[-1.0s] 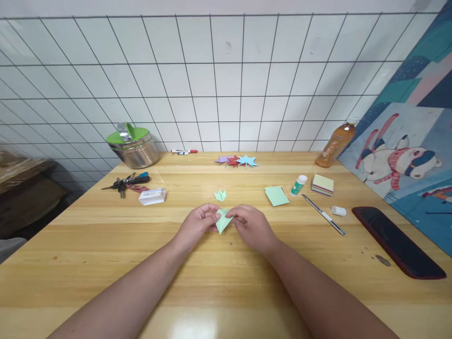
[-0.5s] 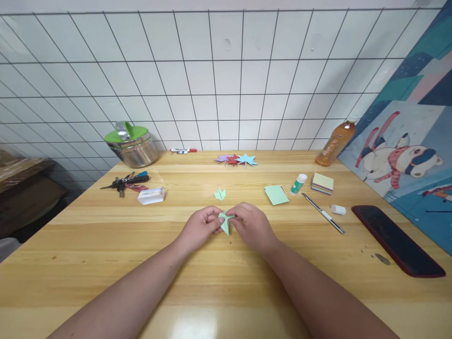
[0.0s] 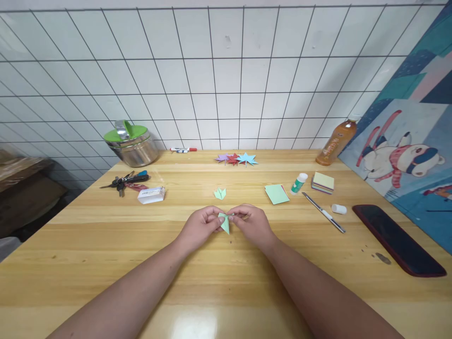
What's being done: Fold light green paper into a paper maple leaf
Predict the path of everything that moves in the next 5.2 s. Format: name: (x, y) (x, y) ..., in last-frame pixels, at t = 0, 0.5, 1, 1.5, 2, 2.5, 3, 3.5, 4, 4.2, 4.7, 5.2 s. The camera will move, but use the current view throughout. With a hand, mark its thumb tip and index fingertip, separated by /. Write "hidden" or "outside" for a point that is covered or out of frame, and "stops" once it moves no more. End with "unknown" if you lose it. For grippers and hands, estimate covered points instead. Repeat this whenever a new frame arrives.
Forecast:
light green folded paper piece: (225, 223) (226, 223) (225, 222) (226, 225) (224, 225) (223, 227) (222, 229) (223, 216) (224, 217) stops

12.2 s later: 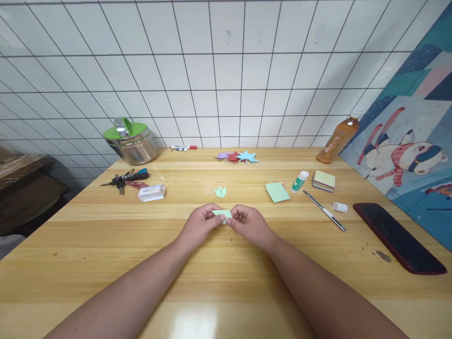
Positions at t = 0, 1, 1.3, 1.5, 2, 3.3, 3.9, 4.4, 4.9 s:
light green folded paper piece: (222, 215) (223, 212) (222, 212) (224, 210) (223, 210) (223, 209) (236, 203) (253, 196) (253, 196)
light green folded paper piece: (221, 192) (221, 192) (221, 192) (221, 192) (221, 192) (221, 192) (221, 192) (232, 221) (233, 221)
green and white glue stick: (300, 181) (300, 181) (300, 181) (300, 181) (300, 181) (300, 181) (300, 181) (302, 180) (288, 170)
left hand: (227, 216)/(224, 216) (229, 215)/(230, 215) (228, 215)/(227, 215) (230, 219)/(229, 215) (230, 219)/(229, 216) (229, 216)/(227, 218) (228, 216)/(227, 202) (229, 224)/(235, 218) (231, 241)/(238, 225)
right hand: (227, 219)/(233, 222) (233, 212)/(228, 206) (231, 216)/(225, 212) (231, 215)/(228, 214) (230, 212)/(233, 207) (231, 210)/(226, 208) (242, 202)/(240, 203) (299, 184)/(321, 176) (286, 179)/(288, 170)

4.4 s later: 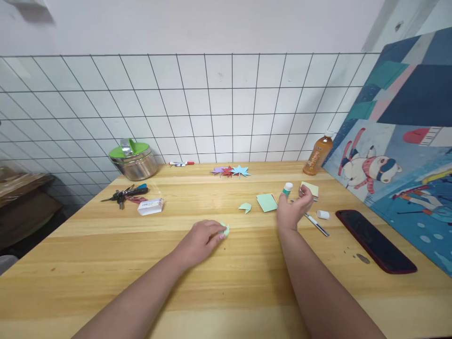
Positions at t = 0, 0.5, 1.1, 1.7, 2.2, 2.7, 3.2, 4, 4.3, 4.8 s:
green and white glue stick: (287, 190) (274, 182) (238, 215) (236, 215) (238, 210) (237, 218) (237, 211) (290, 188) (287, 191) (283, 191)
left hand: (223, 234)/(228, 228) (225, 250)/(231, 234) (227, 257)/(232, 234) stops
right hand: (285, 195)/(303, 186) (273, 191)/(276, 182) (233, 218)/(236, 219) (231, 219)/(235, 220) (235, 212)/(237, 211) (232, 222)/(234, 223) (234, 212)/(236, 210) (285, 193)/(291, 188) (281, 197)/(287, 193) (255, 211)/(243, 202)

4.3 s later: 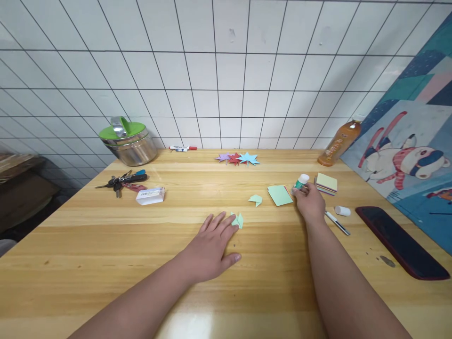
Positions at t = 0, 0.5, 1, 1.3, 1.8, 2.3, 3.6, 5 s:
light green folded paper piece: (256, 200) (254, 200) (255, 201) (261, 204) (253, 210) (246, 218) (244, 219) (242, 218)
right hand: (294, 189)/(299, 185) (266, 204)/(253, 194) (258, 205)/(255, 196) (258, 209)/(254, 197) (249, 215)/(247, 212) (248, 221)/(250, 220) (248, 220)/(257, 225) (247, 219)/(255, 224)

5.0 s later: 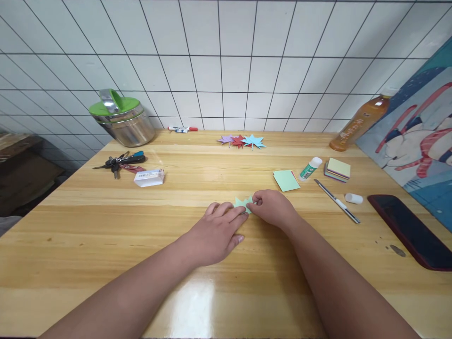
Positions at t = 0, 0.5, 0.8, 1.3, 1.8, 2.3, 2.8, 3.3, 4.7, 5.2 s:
light green folded paper piece: (245, 203) (243, 205) (245, 207) (248, 191) (238, 192) (230, 197) (230, 196) (235, 194) (238, 200) (238, 200)
light green folded paper piece: (241, 206) (239, 205) (240, 205) (245, 191) (232, 193) (228, 199) (227, 196) (232, 193) (236, 203) (235, 203)
left hand: (244, 237)/(251, 218) (244, 240)/(251, 217) (245, 241)/(251, 216) (236, 214)/(234, 187) (237, 203)/(236, 209) (236, 201)/(234, 205) (234, 200)/(232, 203) (233, 199)/(232, 205) (234, 205)/(236, 210) (233, 204)/(234, 210)
right hand: (250, 204)/(257, 209) (246, 202)/(257, 208) (245, 200)/(257, 208) (252, 187)/(262, 199) (241, 197)/(242, 193) (237, 196)/(238, 199) (234, 201)/(237, 203) (234, 200)/(234, 197) (236, 199)/(243, 202) (236, 202)/(241, 206)

